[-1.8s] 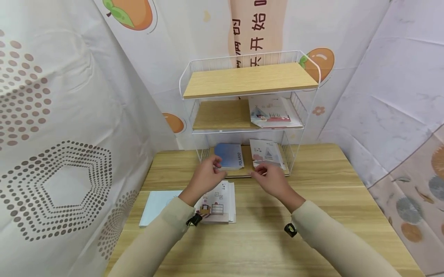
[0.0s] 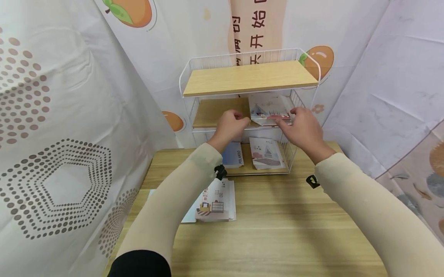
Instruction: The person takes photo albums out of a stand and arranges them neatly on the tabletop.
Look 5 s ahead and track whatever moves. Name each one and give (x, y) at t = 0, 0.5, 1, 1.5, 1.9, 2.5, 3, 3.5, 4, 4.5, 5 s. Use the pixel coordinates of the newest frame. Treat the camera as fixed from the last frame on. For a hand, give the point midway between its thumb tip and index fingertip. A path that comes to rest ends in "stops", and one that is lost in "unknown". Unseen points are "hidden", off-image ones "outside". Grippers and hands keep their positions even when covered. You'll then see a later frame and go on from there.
white photo album with blue tent illustration: (272, 108) (272, 107) (272, 107) (272, 108) (271, 110) (271, 114) (271, 114) (273, 118) (273, 122) (272, 127) (273, 135)
left hand: (245, 116) (254, 112) (256, 112) (256, 115) (256, 118) (254, 122) (258, 124) (257, 128) (258, 135) (256, 142) (253, 148)
right hand: (284, 114) (282, 122) (285, 118) (286, 119) (289, 114) (294, 119) (292, 128) (293, 128) (292, 141) (291, 147) (291, 153)

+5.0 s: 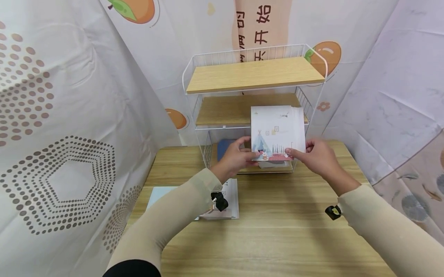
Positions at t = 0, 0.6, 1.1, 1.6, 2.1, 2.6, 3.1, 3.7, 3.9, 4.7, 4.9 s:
white photo album with blue tent illustration: (277, 133) (277, 142) (275, 148) (272, 158) (267, 171) (264, 184) (260, 193) (259, 197) stops
left hand: (257, 146) (254, 153) (253, 159) (250, 169) (247, 182) (245, 195) (242, 203) (241, 206) stops
right hand: (296, 152) (295, 153) (294, 160) (290, 171) (285, 184) (280, 196) (277, 205) (274, 208) stops

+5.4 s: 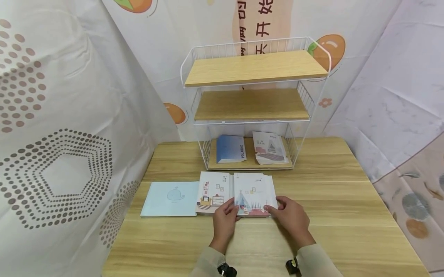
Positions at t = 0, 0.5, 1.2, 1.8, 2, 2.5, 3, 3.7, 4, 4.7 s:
left hand: (235, 204) (234, 205) (236, 209) (234, 204) (232, 200) (228, 187) (224, 174) (221, 160) stops
right hand: (270, 204) (271, 205) (271, 206) (267, 199) (261, 197) (251, 190) (248, 181) (245, 165) (244, 162) (242, 162)

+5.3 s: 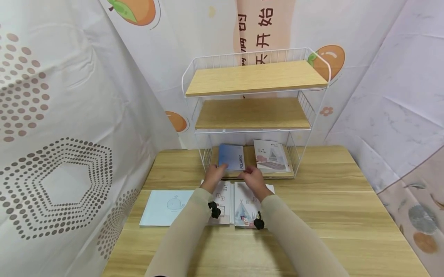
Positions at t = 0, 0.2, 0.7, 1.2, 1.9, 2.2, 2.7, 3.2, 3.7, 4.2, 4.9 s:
blue Polaroid photo album: (232, 157) (232, 158) (233, 160) (234, 163) (235, 164) (238, 166) (244, 168) (254, 175) (266, 185) (278, 191) (292, 199)
left hand: (220, 166) (220, 166) (219, 169) (222, 172) (223, 177) (226, 179) (231, 184) (241, 190) (251, 201) (263, 208) (278, 216)
right hand: (243, 171) (243, 171) (243, 172) (247, 170) (250, 176) (253, 179) (262, 182) (272, 190) (284, 201) (297, 209) (311, 217)

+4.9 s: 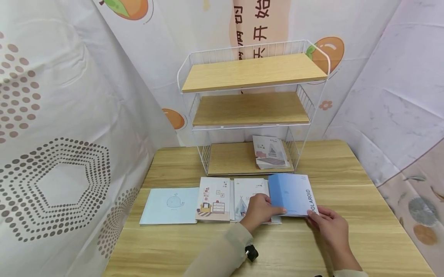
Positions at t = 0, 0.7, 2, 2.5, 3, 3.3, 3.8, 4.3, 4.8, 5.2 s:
blue Polaroid photo album: (291, 195) (299, 195) (298, 194) (297, 195) (298, 204) stops
left hand: (278, 212) (282, 215) (283, 213) (283, 212) (284, 212) (282, 208) (272, 190) (263, 172) (262, 168) (264, 165)
right hand: (312, 212) (318, 216) (319, 216) (318, 215) (308, 204) (300, 198) (290, 184) (285, 170) (282, 165) (282, 164)

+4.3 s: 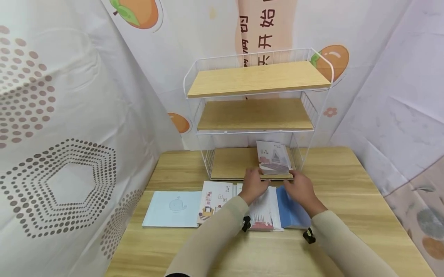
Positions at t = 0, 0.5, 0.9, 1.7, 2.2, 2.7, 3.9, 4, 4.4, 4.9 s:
white photo album with gray and pink illustration: (275, 157) (273, 157) (274, 157) (272, 160) (271, 162) (272, 167) (279, 176) (279, 177) (285, 182) (287, 189)
left hand: (266, 177) (265, 174) (267, 170) (263, 174) (259, 171) (259, 175) (265, 186) (266, 188) (272, 196) (275, 205)
right hand: (288, 176) (285, 171) (285, 170) (286, 176) (289, 174) (287, 178) (295, 187) (296, 189) (304, 194) (310, 199)

